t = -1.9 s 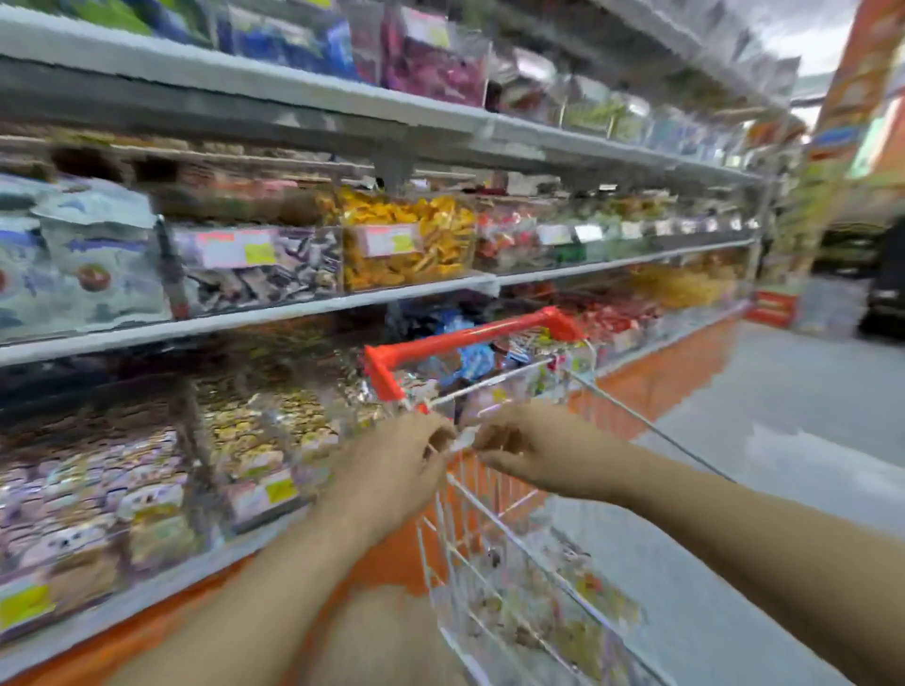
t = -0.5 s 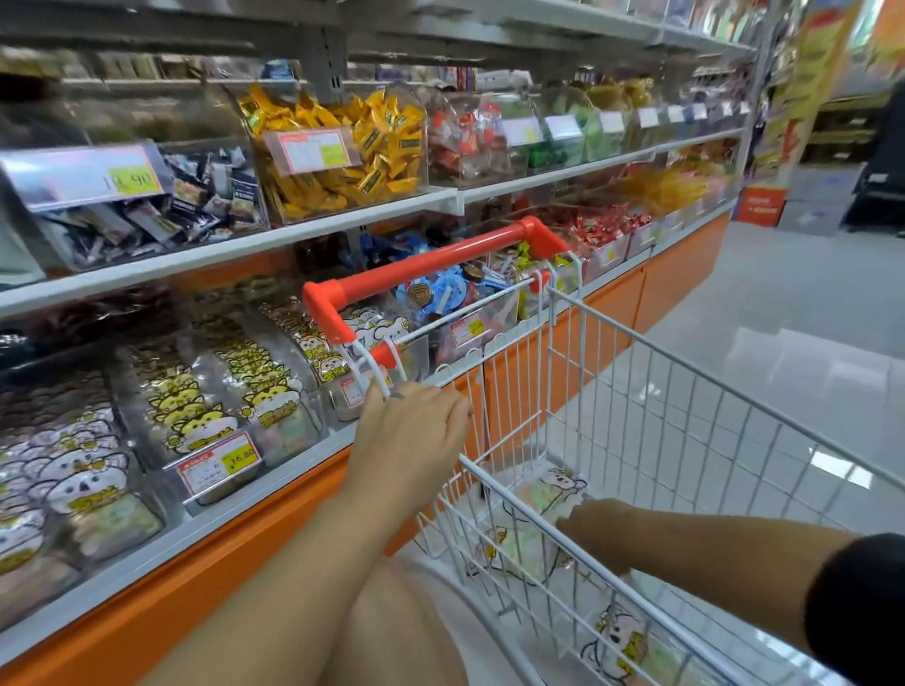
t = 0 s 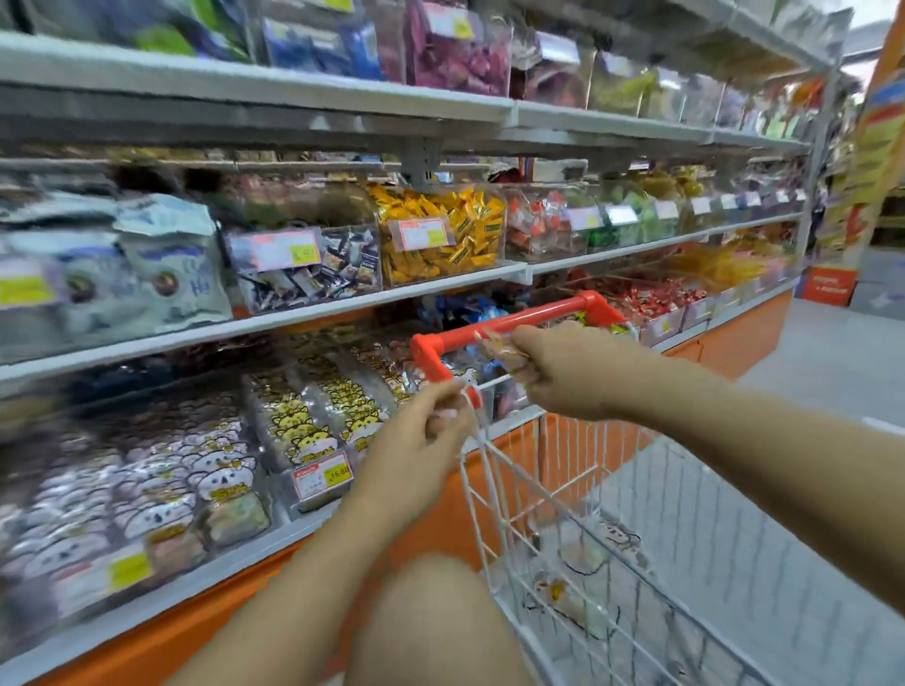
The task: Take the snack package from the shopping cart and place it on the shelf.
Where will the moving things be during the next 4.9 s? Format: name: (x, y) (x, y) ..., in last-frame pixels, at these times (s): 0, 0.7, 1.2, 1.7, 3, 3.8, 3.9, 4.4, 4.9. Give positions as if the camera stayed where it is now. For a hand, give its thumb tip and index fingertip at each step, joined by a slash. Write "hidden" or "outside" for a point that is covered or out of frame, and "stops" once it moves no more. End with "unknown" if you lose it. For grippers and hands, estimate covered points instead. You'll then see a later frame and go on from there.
yellow cartoon-animal snack pouch: (506, 354) outside outside outside outside stops
white koala snack pouch: (594, 554) (594, 554) (594, 554) (594, 554) (594, 554) (594, 554) (594, 554) (584, 529) (597, 519)
left hand: (471, 412)/(477, 385) outside outside outside (203, 457)/(220, 429) (572, 458)/(570, 448) (572, 455)/(567, 448) (572, 448)/(568, 444) (572, 448)/(569, 445)
right hand: (526, 377)/(523, 370) outside outside outside (196, 473)/(184, 458) (577, 587)/(578, 545) unknown

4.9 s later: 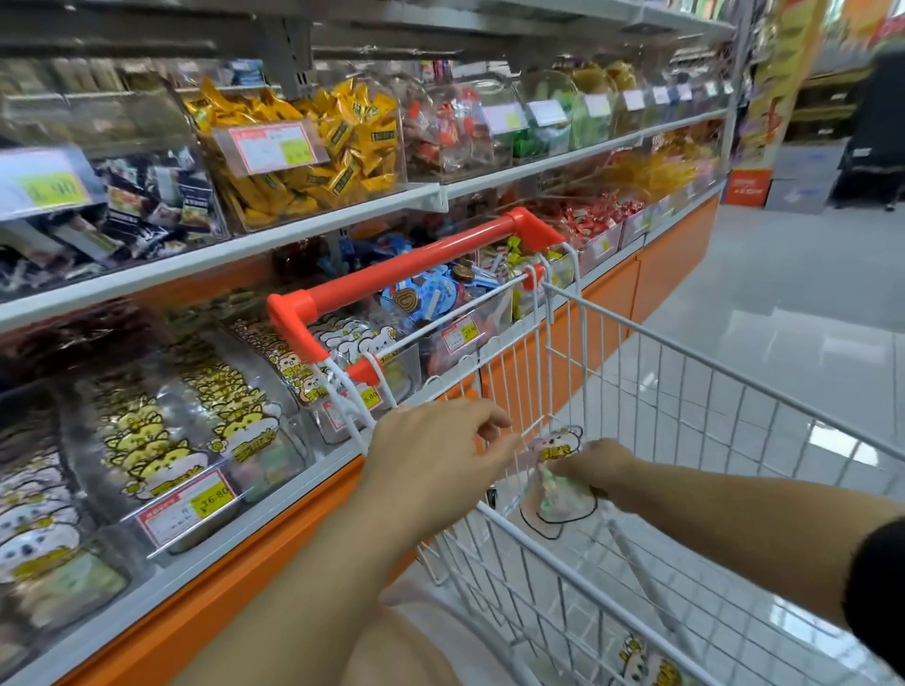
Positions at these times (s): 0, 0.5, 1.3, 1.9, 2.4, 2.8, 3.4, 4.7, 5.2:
white koala snack pouch: (557, 484) (628, 397) (571, 443) (488, 361) outside outside outside outside outside
white koala snack pouch: (651, 665) (651, 665) outside (620, 429) (214, 368) outside (6, 518) (12, 526) (39, 540)
white koala snack pouch: hidden hidden hidden (610, 451) (180, 419) outside outside outside outside
left hand: (516, 423)/(514, 416) (591, 468)/(571, 356) (516, 425)/(524, 385) (447, 352)/(440, 318) (87, 435)/(99, 465) outside outside outside outside
right hand: (544, 472)/(570, 477) (592, 393)/(563, 377) (648, 677)/(654, 661) (596, 425)/(602, 422) (161, 361)/(230, 338) outside/(12, 470) outside/(22, 491) outside (0, 549)/(28, 511)

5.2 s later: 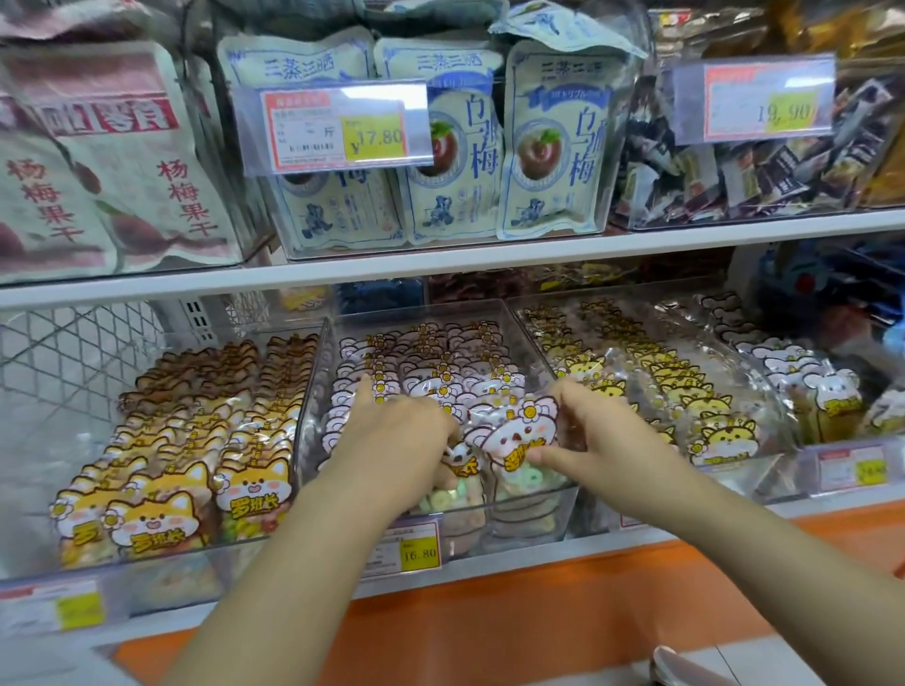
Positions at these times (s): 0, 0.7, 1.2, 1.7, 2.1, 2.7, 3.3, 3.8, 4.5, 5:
white koala snack pouch: (455, 484) (339, 468) (336, 493) (361, 490) (394, 495) (381, 500) hidden hidden (348, 503) (348, 503)
white koala snack pouch: (525, 455) (388, 451) (437, 430) (435, 464) (444, 491) (433, 492) (448, 487) stops
white koala snack pouch: (522, 484) (516, 448) (516, 448) hidden hidden hidden (530, 488) (515, 492) (501, 478) (501, 478)
left hand: (456, 473)/(449, 440) (344, 472)/(350, 461) (334, 415)/(337, 411) (370, 480)/(359, 449) (357, 475)/(373, 466) (363, 493)/(362, 479) (442, 472)/(438, 397) (437, 488)/(434, 469) (640, 454)/(625, 419) (624, 461)/(605, 442)
right hand: (521, 456)/(546, 433) (386, 446)/(390, 395) (347, 490)/(362, 457) (421, 456)/(417, 389) (447, 509)/(451, 461) (456, 494)/(457, 467) (521, 482)/(509, 441) (532, 458)/(523, 462) (689, 465)/(651, 422) (689, 461)/(659, 425)

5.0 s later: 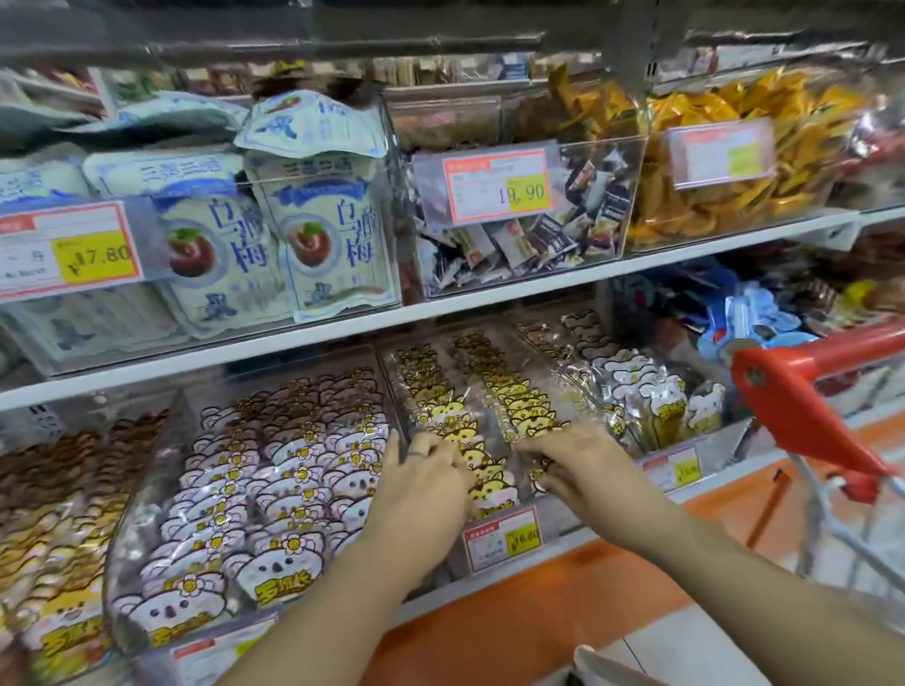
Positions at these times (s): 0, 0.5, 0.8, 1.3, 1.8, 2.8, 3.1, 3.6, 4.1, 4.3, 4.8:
left hand: (481, 502)/(470, 482) (495, 500)/(477, 492) (462, 511)/(448, 506) (507, 492)/(482, 475) (464, 498)/(454, 491) (465, 504)/(476, 504) (483, 499)/(468, 505) (481, 521)/(468, 518) (473, 512)/(479, 509) (510, 500)/(487, 489) (458, 503)/(460, 514)
right hand: (545, 488)/(515, 458) (536, 480)/(510, 444) (547, 474)/(525, 464) (524, 466)/(509, 422) (509, 482)/(510, 485) (515, 492)/(504, 497) (526, 547)/(518, 507) (510, 556)/(525, 550) (545, 502)/(538, 468) (561, 490)/(545, 443) (580, 473)/(550, 481)

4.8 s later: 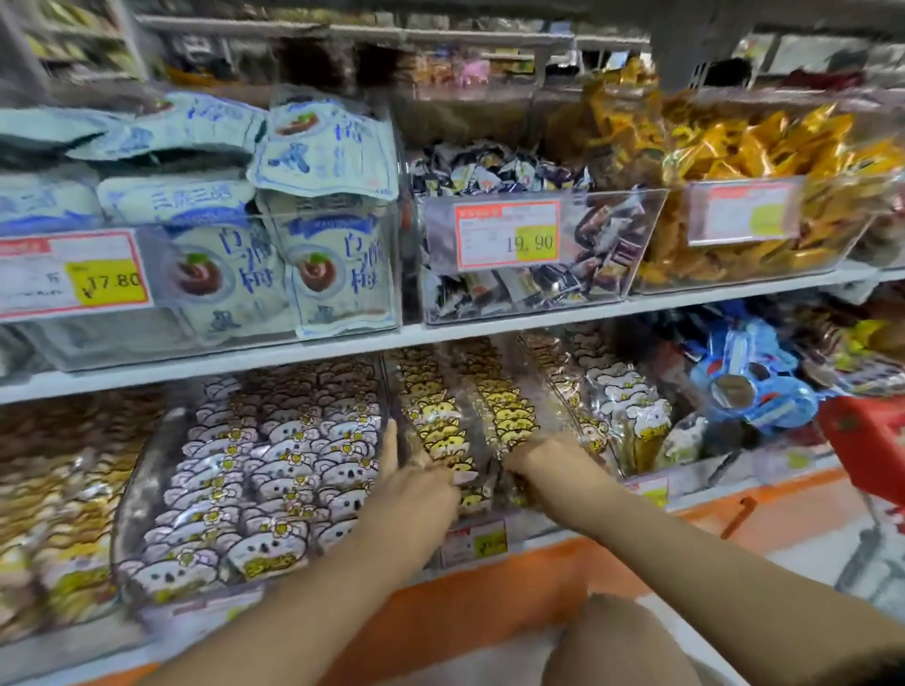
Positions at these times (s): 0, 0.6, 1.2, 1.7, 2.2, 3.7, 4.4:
left hand: (437, 502)/(437, 510) (517, 480)/(501, 445) (459, 372)/(460, 366) (457, 381)/(461, 362) (461, 385)/(454, 382) (476, 379)/(479, 377) (412, 351)/(413, 332)
right hand: (554, 484)/(525, 488) (550, 505)/(530, 457) (520, 375)/(509, 367) (512, 383)/(492, 381) (501, 376)/(503, 364) (509, 376)/(512, 365) (491, 355)/(470, 343)

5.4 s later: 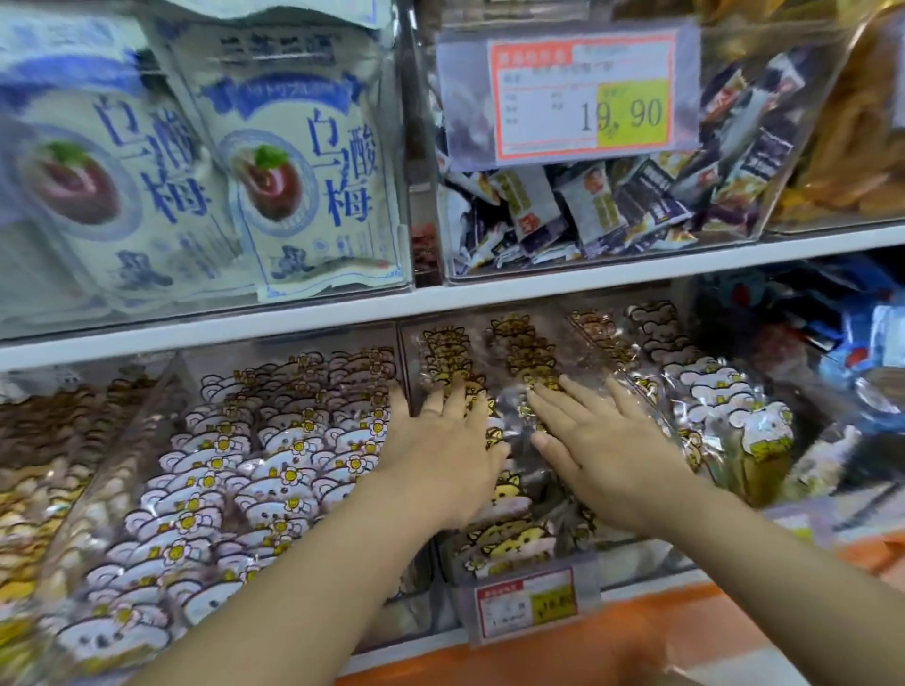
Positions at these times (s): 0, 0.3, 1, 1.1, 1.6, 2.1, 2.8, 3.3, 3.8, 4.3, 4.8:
left hand: (504, 439)/(484, 388) (467, 423)/(463, 385) (448, 412)/(463, 395) (454, 459)/(457, 416) (313, 555)/(330, 478) (271, 616)/(287, 571) (289, 616)/(245, 594) (287, 604)/(304, 571) (294, 613)/(322, 549) (285, 601)/(314, 524) (329, 461)/(323, 450)
right hand: (538, 433)/(527, 388) (499, 389)/(485, 373) (468, 444)/(456, 413) (468, 513)/(467, 459) (297, 557)/(318, 533) (400, 569)/(366, 570) (372, 581)/(378, 520) (382, 548)/(366, 520) (336, 577)/(344, 508) (281, 525)/(352, 484) (359, 438)/(369, 422)

